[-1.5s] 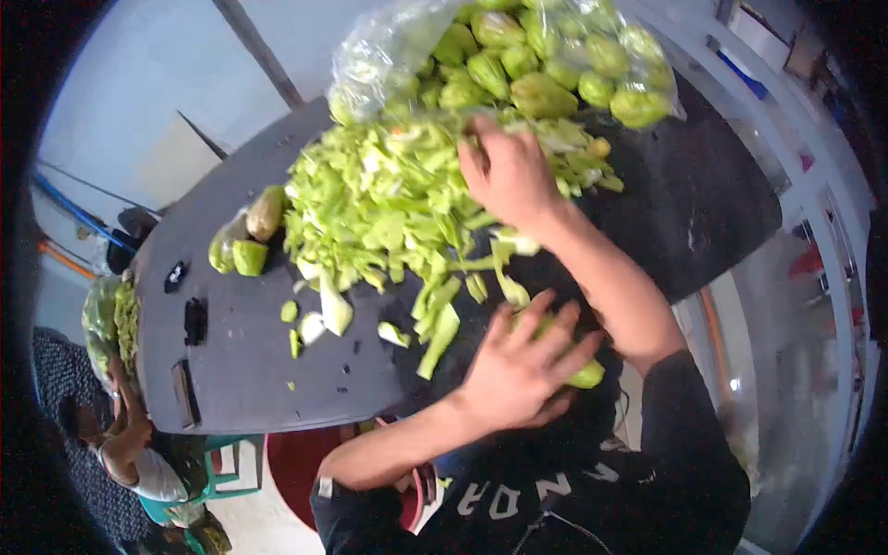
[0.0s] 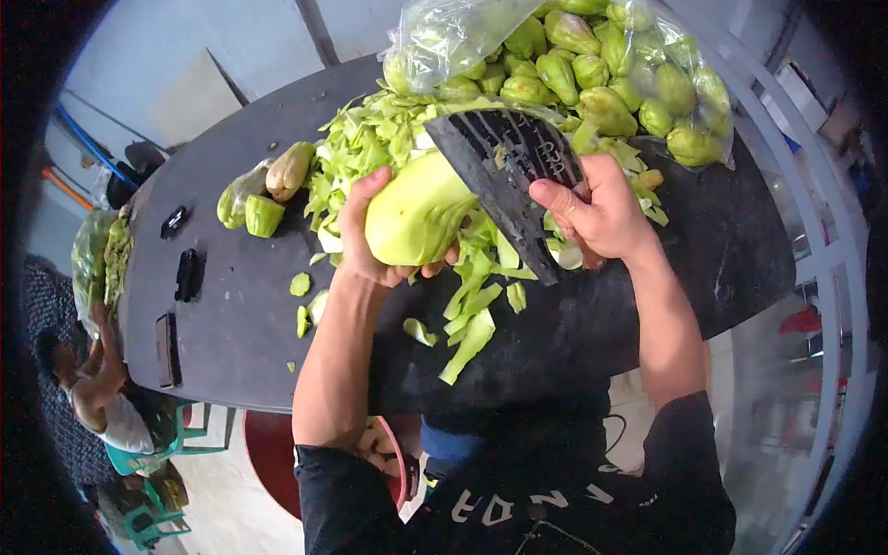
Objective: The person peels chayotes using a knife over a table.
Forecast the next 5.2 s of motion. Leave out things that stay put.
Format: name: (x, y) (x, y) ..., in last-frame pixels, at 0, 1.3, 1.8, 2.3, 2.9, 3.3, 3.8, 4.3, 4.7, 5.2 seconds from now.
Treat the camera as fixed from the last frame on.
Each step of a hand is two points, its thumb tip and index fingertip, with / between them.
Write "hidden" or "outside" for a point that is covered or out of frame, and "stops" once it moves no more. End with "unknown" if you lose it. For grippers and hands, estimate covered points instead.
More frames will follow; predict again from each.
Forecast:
peeled chayote: (416, 211) (446, 236) (447, 220) (414, 166) (369, 160) (372, 157) (372, 161) (374, 165) (380, 169) (383, 175)
striped cleaver knife: (502, 173) (502, 179) (504, 168) (515, 153) (508, 87) (424, 206) (435, 205) (439, 206) (444, 203) (432, 182)
left hand: (377, 165)/(454, 177) (415, 185)/(467, 197) (444, 196)/(463, 189) (416, 166)/(414, 157) (323, 155)/(381, 127) (323, 176)/(383, 149) (325, 172)/(377, 144) (327, 175)/(372, 146) (331, 175)/(374, 147) (337, 174)/(375, 148)
right hand: (530, 189)/(543, 204) (501, 237)/(512, 201) (502, 214)/(527, 179) (506, 198)/(522, 182) (534, 115)/(537, 86) (476, 213)/(479, 202) (489, 210)/(487, 197) (492, 217)/(493, 206) (495, 210)/(499, 205) (494, 204)/(499, 196)

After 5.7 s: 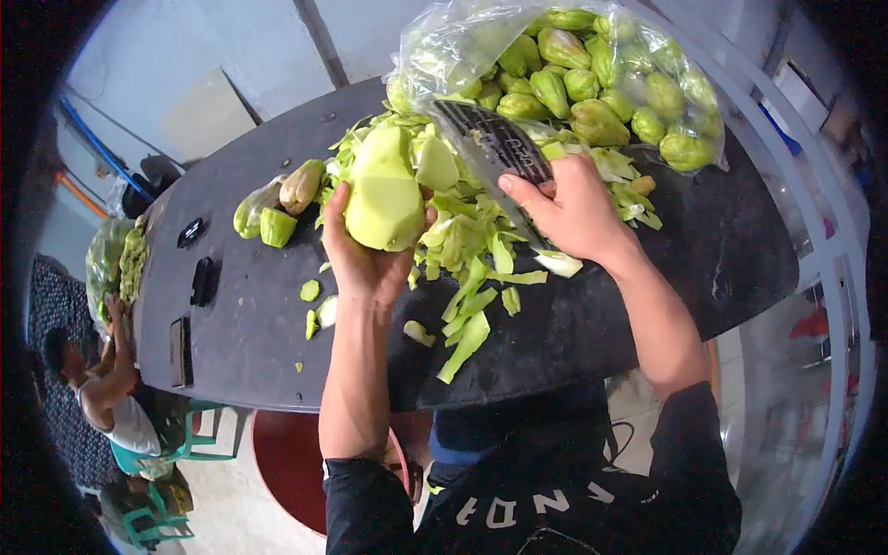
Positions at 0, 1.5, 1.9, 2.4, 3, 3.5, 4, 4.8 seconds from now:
peeled chayote: (384, 190) (400, 211) (375, 199) (384, 205) (394, 200) (376, 196) (386, 195) (418, 219)
striped cleaver knife: (493, 155) (447, 174) (480, 140) (453, 187) (414, 259) (427, 220) (432, 221) (466, 153)
left hand: (343, 184)/(389, 159) (363, 193)/(397, 177) (338, 193)/(368, 170) (356, 197)/(385, 173) (366, 200)/(403, 182) (347, 200)/(385, 178) (352, 204)/(391, 182) (388, 199)/(432, 180)
right hand: (505, 182)/(528, 196) (493, 186)/(497, 182) (521, 177)/(520, 168) (540, 193)/(545, 170) (465, 246)/(461, 242) (482, 224)/(479, 214) (489, 226)/(488, 218) (519, 171)/(522, 175)

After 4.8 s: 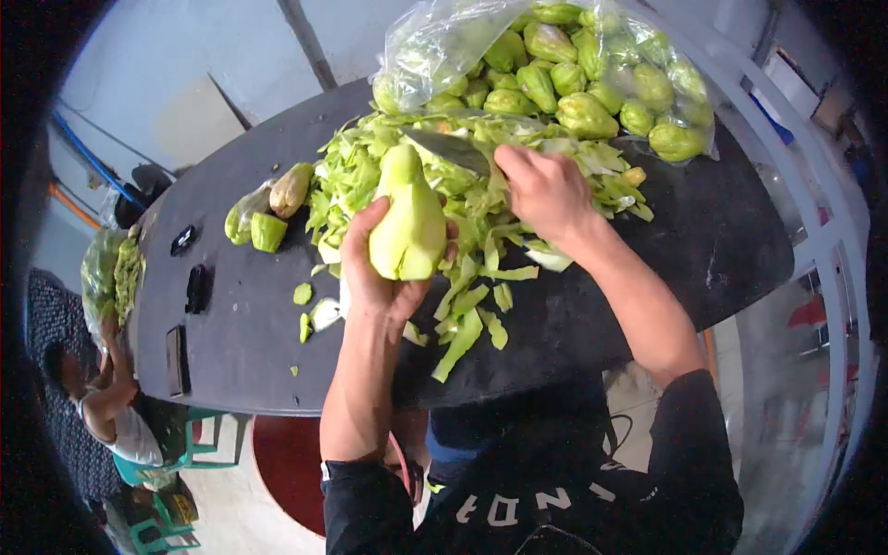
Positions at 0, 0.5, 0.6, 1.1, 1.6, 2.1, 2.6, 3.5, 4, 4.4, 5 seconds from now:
peeled chayote: (405, 218) (387, 209) (391, 206) (393, 218) (389, 199) (369, 199) (376, 210) (364, 217) (366, 215) (367, 217) (351, 217)
striped cleaver knife: (452, 150) (398, 302) (403, 304) (449, 169) (410, 270) (421, 210) (396, 269) (427, 202) (390, 280) (387, 279) (413, 225)
left hand: (374, 199)/(419, 178) (351, 201)/(396, 180) (358, 201)/(396, 180) (355, 200)/(400, 179) (355, 200)/(400, 184) (340, 199)/(372, 175) (337, 200)/(385, 185) (327, 196)/(371, 176) (318, 223)/(374, 181) (319, 223)/(378, 182) (308, 226)/(360, 179)
right hand: (506, 166)/(509, 170) (459, 271)/(461, 264) (460, 275)/(459, 267) (496, 181)/(500, 177) (470, 246)/(468, 235) (479, 216)/(478, 209) (444, 268)/(444, 259) (483, 205)/(482, 198) (444, 258)/(440, 255) (441, 258)/(436, 255) (471, 225)/(470, 216)

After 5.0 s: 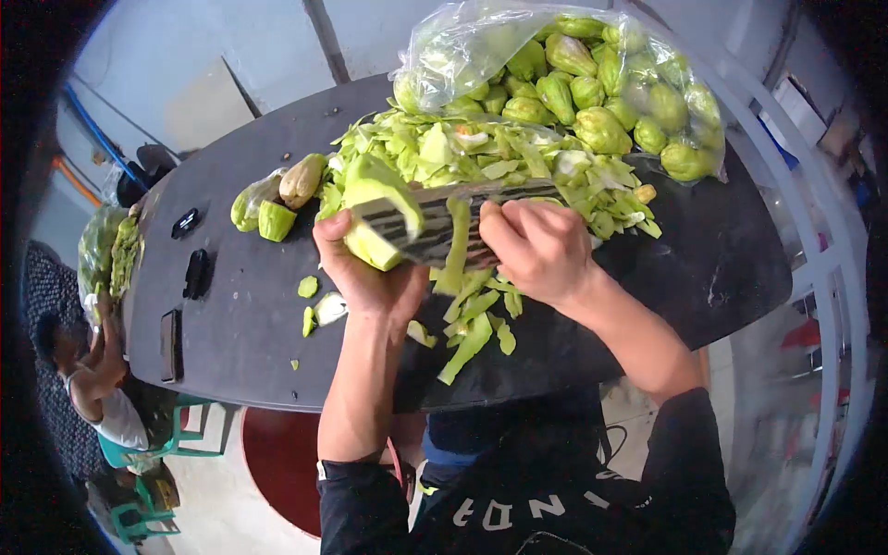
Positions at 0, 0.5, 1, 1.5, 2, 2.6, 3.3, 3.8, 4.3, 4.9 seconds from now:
peeled chayote: (375, 211) (408, 228) (426, 221) (392, 202) (403, 209) (390, 196) (405, 221) (417, 215) (394, 192) (393, 214)
striped cleaver knife: (437, 225) (446, 209) (499, 147) (440, 238) (412, 279) (424, 242) (457, 209) (474, 155) (443, 225) (454, 201)
left hand: (331, 217)/(387, 174) (371, 224)/(416, 169) (386, 227)/(449, 174) (354, 193)/(406, 174) (359, 201)/(423, 173) (340, 198)/(401, 173) (362, 194)/(406, 170) (368, 190)/(417, 172) (349, 190)/(408, 172) (350, 190)/(393, 168)
right hand: (495, 230)/(495, 220) (508, 216)/(514, 215) (542, 177)/(539, 162) (494, 236)/(492, 224) (463, 261)/(463, 261) (485, 240)/(485, 230) (502, 222)/(509, 215) (523, 186)/(521, 167) (489, 227)/(497, 219) (501, 214)/(510, 208)

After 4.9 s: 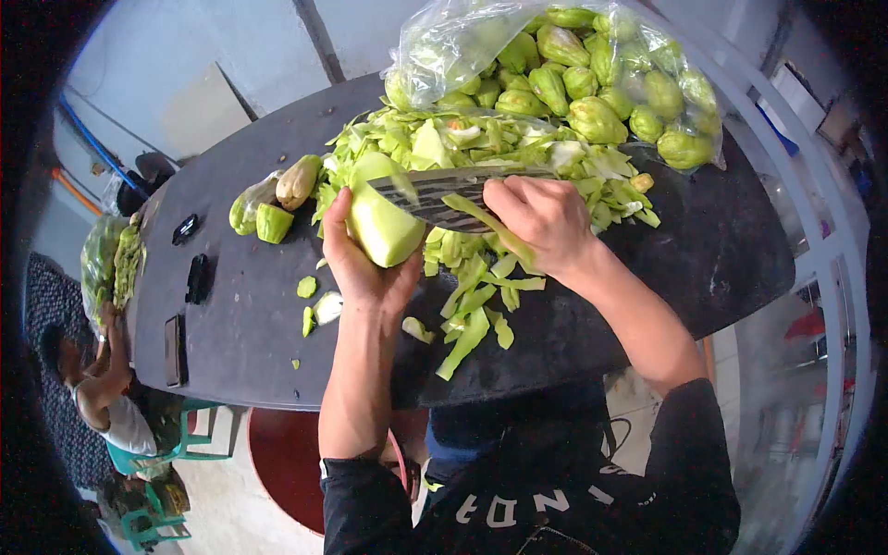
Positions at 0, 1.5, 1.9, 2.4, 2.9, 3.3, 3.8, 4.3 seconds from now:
peeled chayote: (383, 212) (428, 121) (424, 123) (428, 127) (426, 145) (434, 151) (444, 157) (454, 161)
striped cleaver knife: (444, 197) (462, 133) (473, 144) (478, 153) (467, 164) (475, 186) stops
left hand: (340, 190)/(382, 166) (374, 86)/(418, 88) (365, 96)/(401, 93) (370, 97)/(407, 92) (383, 104)/(411, 98) (367, 104)/(390, 106) (380, 109)/(406, 110) (387, 115)/(411, 116)
right hand: (492, 207)/(500, 202) (489, 170)/(498, 169) (491, 178)/(501, 175) (492, 188)/(499, 178) (487, 205)/(500, 204) (483, 211)/(493, 216) (491, 211)/(503, 210) (495, 209)/(503, 208)

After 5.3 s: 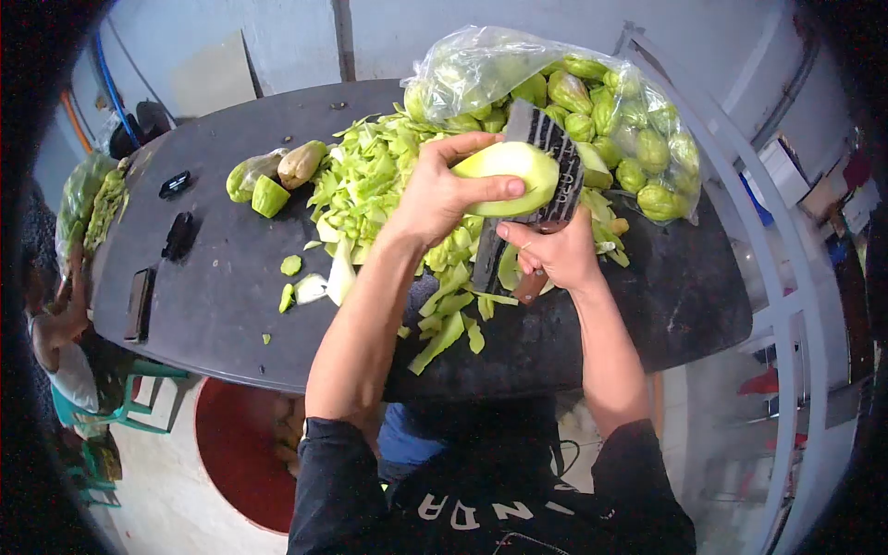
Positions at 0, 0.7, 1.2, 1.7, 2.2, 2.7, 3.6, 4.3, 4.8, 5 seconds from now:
peeled chayote: (509, 178) (519, 177) (519, 173) (490, 198) (478, 187) (487, 175) (403, 166) (403, 164) (431, 180) (408, 162)
striped cleaver knife: (527, 194) (525, 218) (519, 216) (494, 240) (491, 243) (496, 244) (519, 150) (480, 205) (488, 202) (501, 195)
left hand: (520, 189)/(508, 149) (525, 170)/(509, 142) (511, 155)/(513, 149) (491, 155)/(498, 172) (443, 138)/(491, 155) (445, 139)/(491, 150) (362, 156)/(414, 146) (365, 147)/(404, 126) (405, 151)/(446, 138) (363, 145)/(409, 117)
right hand: (501, 229)/(509, 201) (502, 238)/(509, 204) (497, 229)/(502, 211) (480, 257)/(483, 226) (470, 251)/(477, 235) (489, 233)/(494, 219) (527, 143)/(527, 160) (495, 193)/(503, 223) (504, 186)/(511, 221) (521, 183)/(526, 219)

